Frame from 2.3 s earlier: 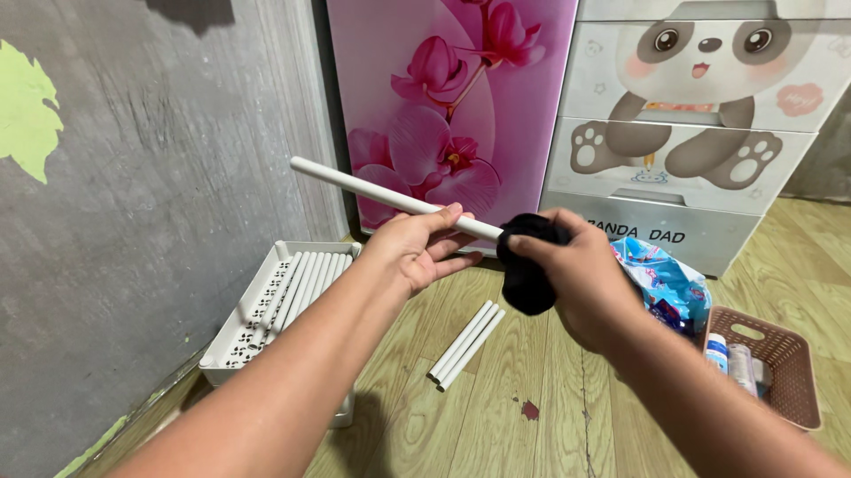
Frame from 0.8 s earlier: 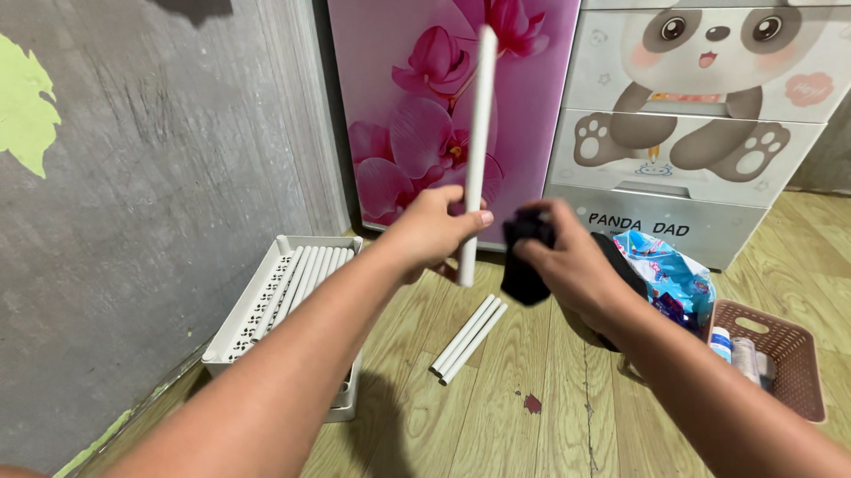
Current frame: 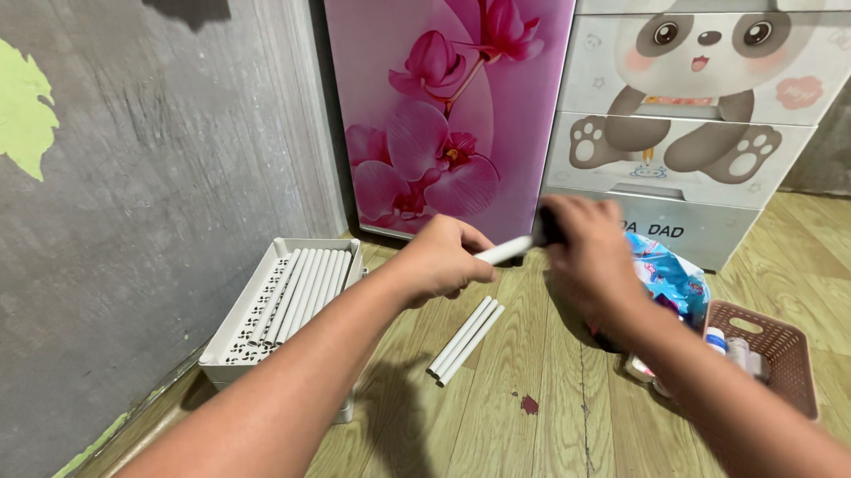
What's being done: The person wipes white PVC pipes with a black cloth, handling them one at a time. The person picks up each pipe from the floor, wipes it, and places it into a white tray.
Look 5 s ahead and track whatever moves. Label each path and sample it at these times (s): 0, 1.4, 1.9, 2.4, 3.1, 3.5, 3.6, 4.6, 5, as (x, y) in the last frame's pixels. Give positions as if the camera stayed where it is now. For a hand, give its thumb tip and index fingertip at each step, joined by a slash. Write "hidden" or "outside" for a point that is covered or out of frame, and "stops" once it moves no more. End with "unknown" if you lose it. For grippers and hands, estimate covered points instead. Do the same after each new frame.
black cloth: (549, 226) (498, 244) (539, 236) (577, 232) (659, 204) (530, 230) (498, 246) (510, 302) (499, 309)
white PVC pipe: (521, 244) (509, 239) (518, 242) (521, 246) (522, 234) (519, 239) (520, 243) (278, 296) (281, 294)
left hand: (491, 277)/(493, 262) (486, 248)/(483, 260) (494, 266)/(489, 261) (490, 259)/(488, 265) (488, 251)/(488, 255) (484, 238)/(483, 266) (481, 242)/(479, 260) (249, 335)/(250, 318) (252, 326)/(253, 319)
right hand: (559, 248)/(543, 203) (515, 262)/(493, 223) (556, 253)/(537, 210) (583, 238)/(569, 202) (667, 200)/(661, 167) (541, 240)/(524, 201) (516, 257)/(496, 219) (516, 297)/(516, 279) (505, 303)/(504, 287)

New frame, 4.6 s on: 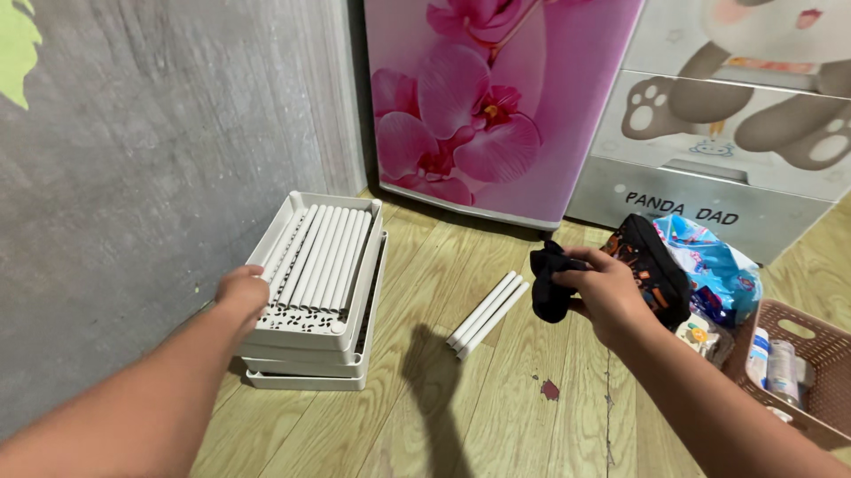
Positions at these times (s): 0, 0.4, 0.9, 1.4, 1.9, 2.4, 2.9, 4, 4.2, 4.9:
black cloth: (551, 280) (535, 287) (550, 293) (579, 309) (577, 313) (577, 312) (595, 289) (604, 199) (600, 202) (686, 207)
white PVC pipe: (493, 320) (493, 320) (493, 320) (493, 320) (497, 309) (492, 306) (512, 268) (598, 190) (597, 189) (615, 207)
left hand: (259, 290)/(261, 271) (263, 281)/(264, 273) (359, 251)/(348, 244) (467, 320)/(472, 317) (466, 364)/(470, 355) (480, 317)/(474, 318) (485, 269)/(490, 273) (523, 185)/(537, 194) (518, 178)/(535, 184) (534, 184)/(550, 193)
right hand: (559, 276)/(560, 255) (544, 281)/(543, 263) (556, 287)/(556, 268) (587, 304)/(588, 287) (582, 307)/(582, 293) (584, 306)/(586, 295) (604, 274)/(611, 269) (619, 214)/(597, 149) (611, 212)/(589, 150) (688, 221)/(675, 169)

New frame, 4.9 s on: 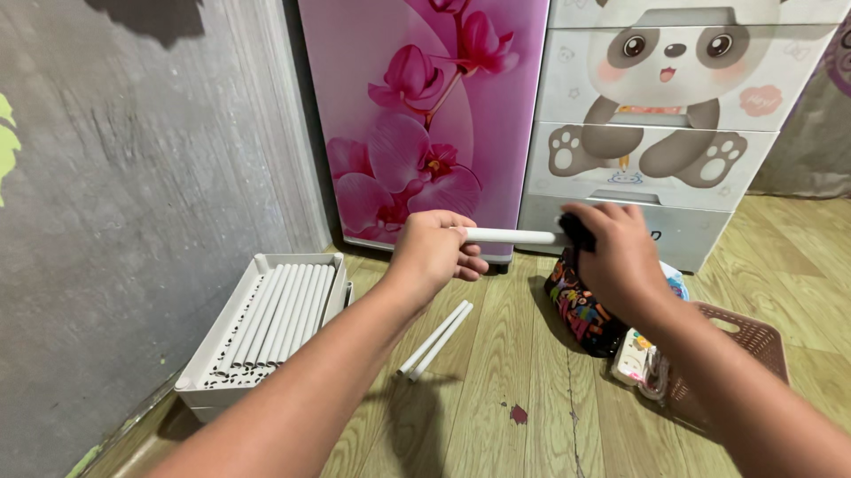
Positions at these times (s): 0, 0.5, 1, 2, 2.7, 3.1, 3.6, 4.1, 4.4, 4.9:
black cloth: (576, 232) (591, 236) (564, 235) (543, 246) (560, 234) (637, 226) (607, 224) (585, 234) (523, 245) (571, 233)
white PVC pipe: (535, 238) (530, 237) (532, 233) (517, 242) (525, 230) (544, 215) (540, 220) (516, 235) (510, 252) (518, 260)
left hand: (462, 227)/(476, 232) (458, 230)/(474, 232) (461, 218)/(476, 236) (449, 226)/(460, 243) (447, 223)/(462, 232) (437, 225)/(456, 227) (475, 258)/(468, 240) (470, 262)/(473, 256) (478, 268)/(472, 272) (478, 274)/(469, 291)
right hand: (580, 243)/(562, 205) (596, 247)/(582, 207) (573, 245)/(553, 202) (556, 258)/(537, 212) (564, 241)/(550, 205) (666, 198)/(646, 203) (623, 195)/(607, 201) (603, 218)/(607, 211) (538, 265)/(514, 220) (576, 243)/(560, 207)

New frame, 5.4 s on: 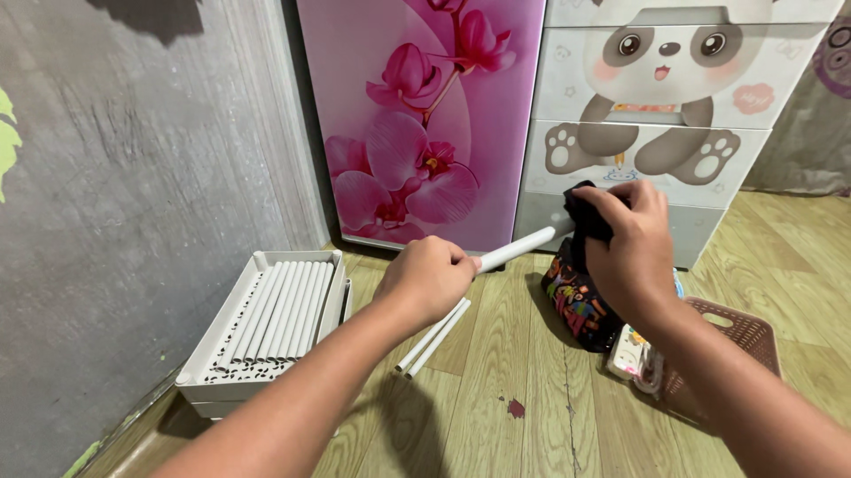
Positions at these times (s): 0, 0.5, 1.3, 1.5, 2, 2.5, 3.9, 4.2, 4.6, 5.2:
black cloth: (586, 219) (582, 209) (559, 246) (542, 249) (558, 219) (537, 266) (540, 258) (531, 253) (541, 249) (543, 265)
white PVC pipe: (519, 247) (519, 236) (491, 226) (470, 239) (439, 244) (415, 237) (413, 236) (438, 261) (450, 340) (455, 344)
left hand: (477, 262)/(470, 271) (476, 263)/(467, 268) (437, 255)/(448, 239) (452, 255)/(466, 222) (440, 248)/(456, 233) (424, 243)/(454, 228) (430, 242)/(463, 225) (456, 269)/(469, 246) (480, 282)/(502, 282) (485, 296)/(502, 292)
right hand: (591, 230)/(576, 190) (587, 218)/(572, 186) (558, 212)/(539, 194) (540, 221)/(525, 207) (558, 217)/(543, 184) (523, 253)/(519, 231) (531, 241)/(526, 233) (525, 238)/(530, 213) (533, 232)/(528, 211) (534, 251)/(524, 235)

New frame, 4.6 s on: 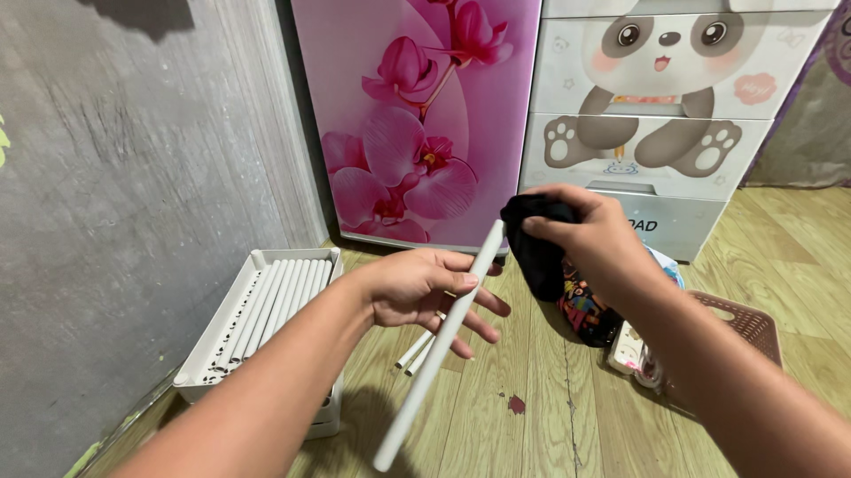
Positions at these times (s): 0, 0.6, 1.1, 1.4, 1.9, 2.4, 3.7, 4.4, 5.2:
black cloth: (536, 242) (539, 258) (545, 263) (549, 255) (560, 242) (568, 239) (557, 252) (556, 259) (544, 230)
white PVC pipe: (445, 335) (452, 338) (433, 324) (439, 322) (457, 323) (458, 329) (469, 231) (471, 258) (495, 256)
left hand: (475, 275)/(498, 275) (481, 289)/(498, 285) (473, 292)/(484, 281) (477, 290)/(491, 277) (494, 273)/(510, 265) (499, 270)/(522, 263) (428, 191)/(422, 177) (429, 250)/(422, 195) (458, 272)/(458, 264)
right hand: (528, 224)/(523, 203) (529, 244)/(519, 228) (527, 248)/(513, 235) (533, 244)/(516, 231) (542, 226)/(528, 210) (550, 223)/(538, 211) (535, 225)/(527, 213) (549, 277)/(535, 256) (554, 254)/(530, 224)

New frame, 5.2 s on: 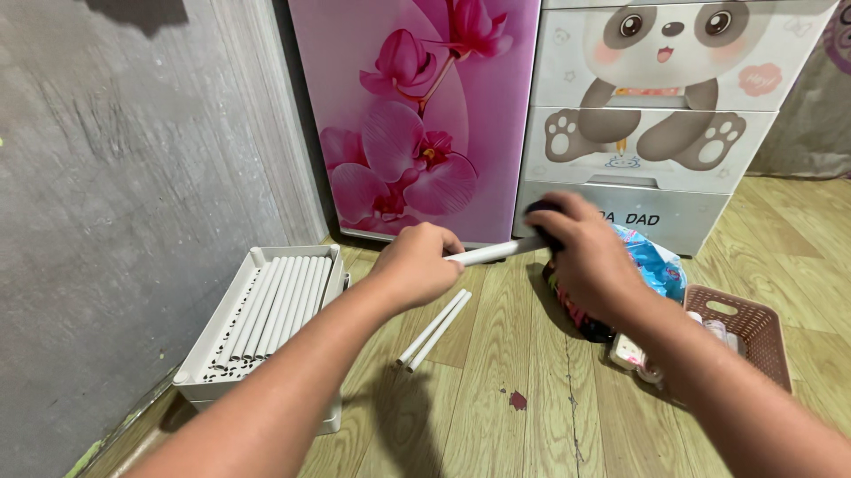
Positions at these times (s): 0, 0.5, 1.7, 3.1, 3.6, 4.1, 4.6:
black cloth: (545, 224) (505, 234) (539, 228) (620, 219) (498, 247) (508, 243) (593, 206)
white PVC pipe: (496, 251) (501, 243) (504, 246) (476, 242) (506, 252) (512, 243) (516, 250)
left hand: (458, 268)/(458, 259) (464, 261)/(465, 249) (464, 263)/(462, 251) (448, 248)/(451, 257) (473, 250)/(468, 277) (483, 264)/(464, 276) (484, 271)/(472, 283)
right hand: (556, 249)/(531, 219) (522, 251)/(499, 215) (567, 251)/(533, 209) (631, 215)/(645, 200) (514, 274)/(498, 227) (529, 261)/(515, 225) (605, 223)/(610, 183)

